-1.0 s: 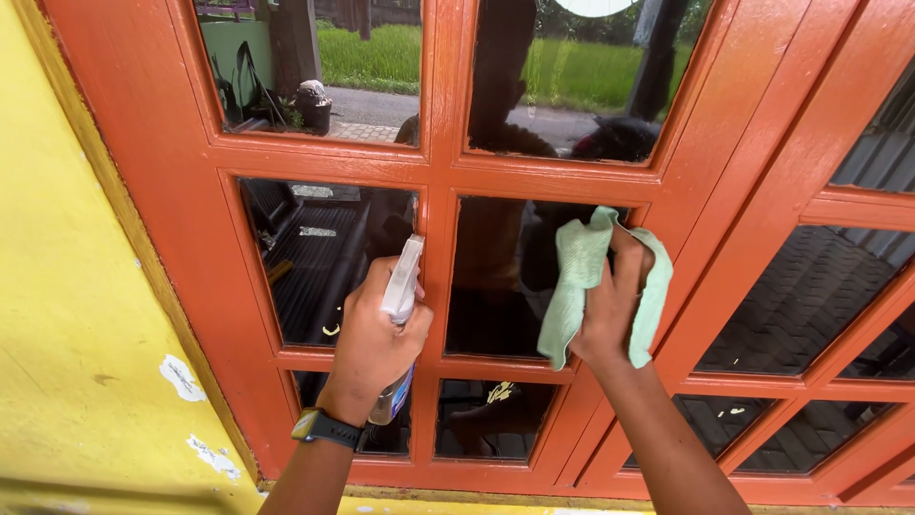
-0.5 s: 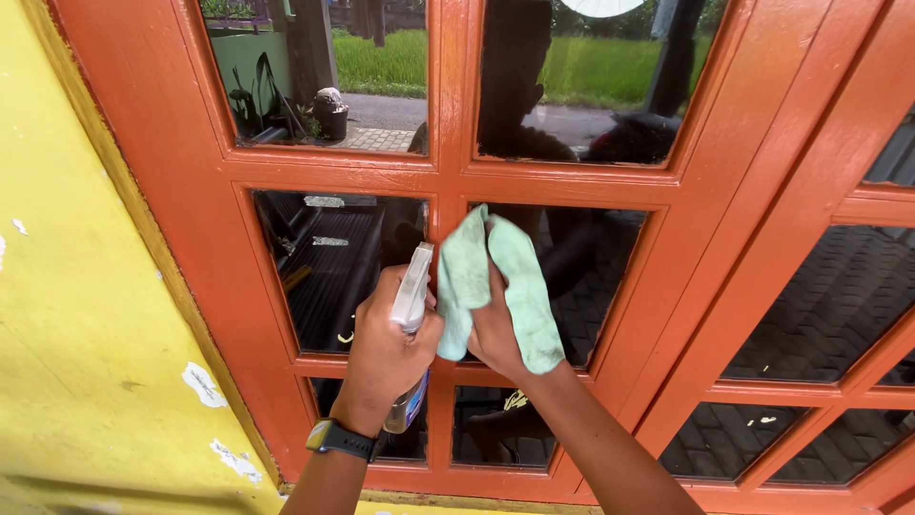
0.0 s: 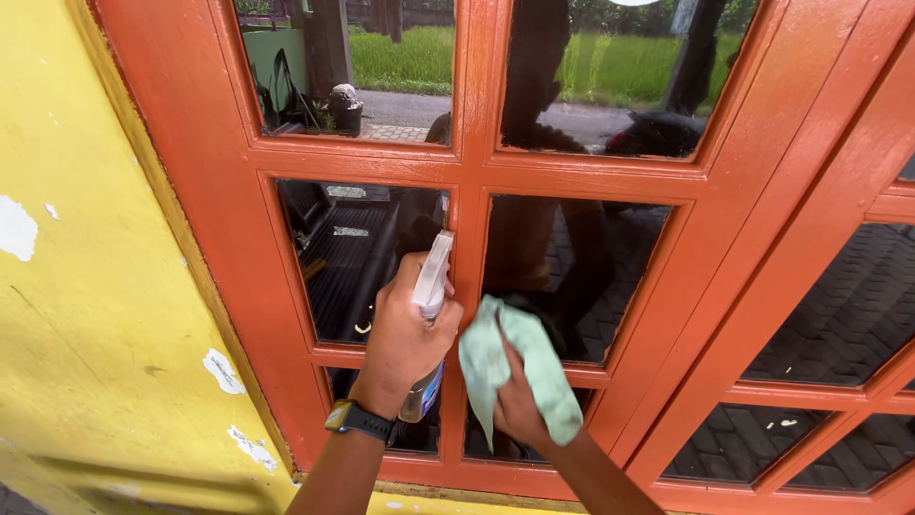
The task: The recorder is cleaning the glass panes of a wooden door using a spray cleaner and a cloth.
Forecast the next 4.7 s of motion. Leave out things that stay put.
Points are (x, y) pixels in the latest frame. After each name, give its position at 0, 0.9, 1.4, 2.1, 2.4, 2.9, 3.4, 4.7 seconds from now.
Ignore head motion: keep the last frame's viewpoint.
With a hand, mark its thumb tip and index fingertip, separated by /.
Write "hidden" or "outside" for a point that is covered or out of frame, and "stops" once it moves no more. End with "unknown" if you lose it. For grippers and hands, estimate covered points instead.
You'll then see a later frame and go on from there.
light green cloth: (515, 365) (632, 280) (578, 272) (524, 363) (519, 284) (654, 274) (608, 301) (621, 272)
right hand: (486, 384)/(474, 341) (601, 280)/(611, 243) (546, 273)/(555, 215) (500, 370)/(488, 310) (502, 307)/(486, 246) (614, 268)/(625, 230) (580, 297)/(599, 255) (566, 267)/(592, 280)

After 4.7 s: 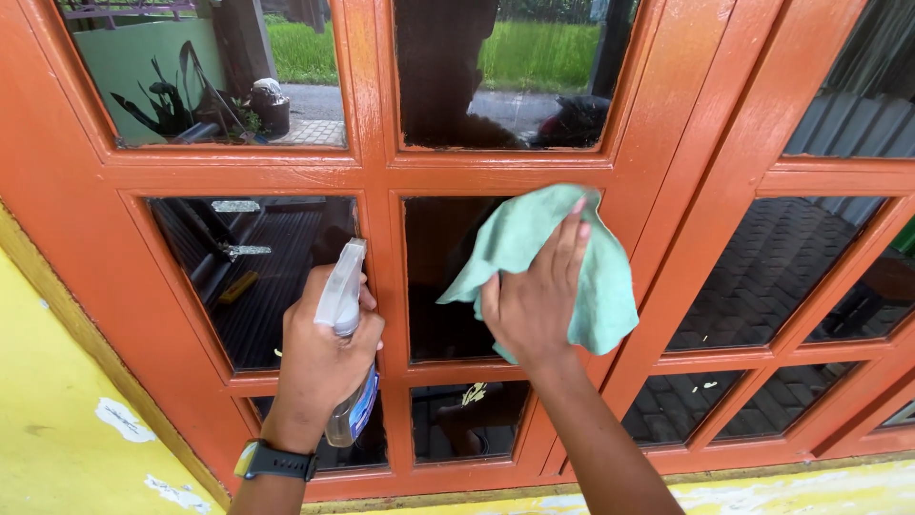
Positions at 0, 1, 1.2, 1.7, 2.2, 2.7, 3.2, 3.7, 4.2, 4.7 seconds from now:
light green cloth: (550, 267) (459, 299) (450, 360) (453, 220) (446, 371) (477, 226) (455, 333) (435, 264) (430, 350) (417, 280)
right hand: (496, 267)/(524, 278) (408, 312)/(428, 290) (412, 382)/(416, 336) (404, 259)/(426, 239) (407, 383)/(415, 340) (432, 259)/(458, 261) (419, 360)/(427, 326) (424, 278)/(428, 235) (426, 376)/(441, 347) (414, 275)/(419, 237)

